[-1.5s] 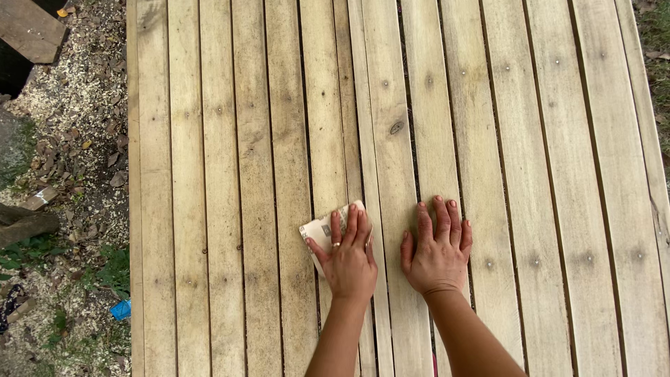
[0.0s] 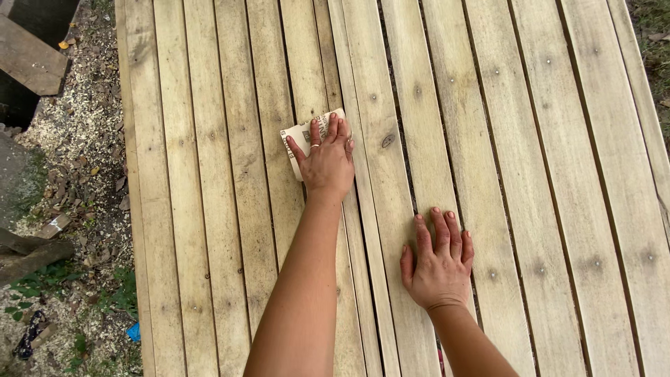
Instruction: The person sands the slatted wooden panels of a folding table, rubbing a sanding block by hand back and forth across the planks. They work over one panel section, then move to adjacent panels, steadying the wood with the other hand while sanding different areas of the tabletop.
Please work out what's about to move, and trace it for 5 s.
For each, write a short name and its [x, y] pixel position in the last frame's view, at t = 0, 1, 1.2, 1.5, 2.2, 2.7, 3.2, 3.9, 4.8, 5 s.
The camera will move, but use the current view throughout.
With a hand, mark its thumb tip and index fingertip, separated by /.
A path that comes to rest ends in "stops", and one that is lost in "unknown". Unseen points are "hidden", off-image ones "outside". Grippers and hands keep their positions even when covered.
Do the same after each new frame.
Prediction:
beige printed sandpaper piece: [315, 145] [322, 182] [327, 234] [310, 164] [310, 177] [311, 164] [324, 213] [312, 125] [336, 309] [327, 226]
left hand: [351, 146]/[345, 120] [354, 196]/[350, 161] [351, 239]/[352, 206] [332, 182]/[336, 156] [333, 186]/[337, 156] [336, 172]/[337, 140] [344, 225]/[352, 191] [338, 136]/[341, 104] [375, 297]/[371, 270] [357, 240]/[354, 206]
right hand: [409, 251]/[419, 220] [401, 191]/[407, 162] stops

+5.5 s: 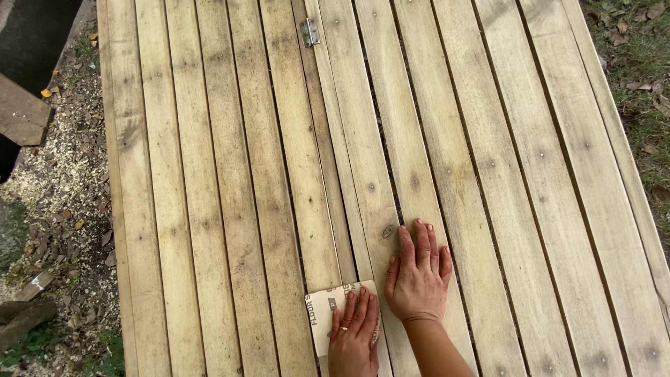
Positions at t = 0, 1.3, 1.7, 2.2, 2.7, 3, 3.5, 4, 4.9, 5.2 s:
beige printed sandpaper piece: [342, 317] [372, 285] [384, 282] [395, 189] [440, 287] [445, 200] [425, 194] [421, 196] [429, 220] [445, 248]
left hand: [374, 315]/[371, 279] [407, 294]/[403, 256] [418, 288]/[416, 254] [438, 193]/[430, 165] [463, 302]/[480, 272] [484, 213]/[489, 179] [467, 198]/[462, 170] [448, 214]/[456, 178] [458, 226]/[468, 189] [471, 262]/[487, 227]
right hand: [397, 257]/[404, 225] [498, 314]/[506, 281] [495, 315]/[500, 282] [496, 316]/[502, 283] [501, 322]/[509, 288] [500, 323]/[506, 289] [495, 323]/[502, 291] [490, 323]/[497, 291] [492, 321]/[498, 288] [518, 324]/[520, 295]

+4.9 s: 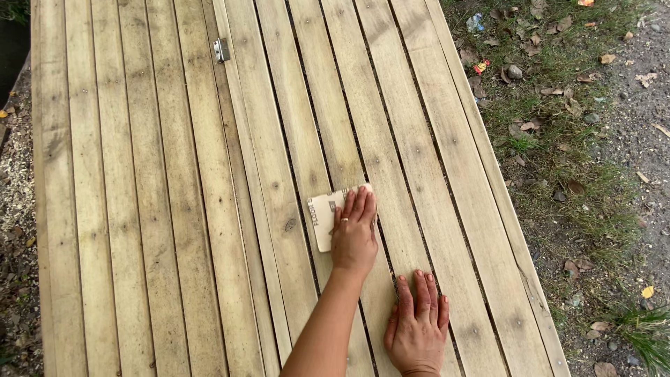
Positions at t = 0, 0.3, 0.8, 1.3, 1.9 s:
beige printed sandpaper piece: [341, 218] [356, 243] [370, 209] [450, 337] [468, 305]
left hand: [368, 222]/[373, 188] [379, 254]/[390, 221] [408, 215]/[403, 188] [488, 343]/[484, 323] [379, 224]/[363, 201]
right hand: [398, 307]/[403, 276] [418, 308]/[419, 281] [483, 351]/[500, 331] [527, 359]/[558, 331] [450, 330]/[441, 277]

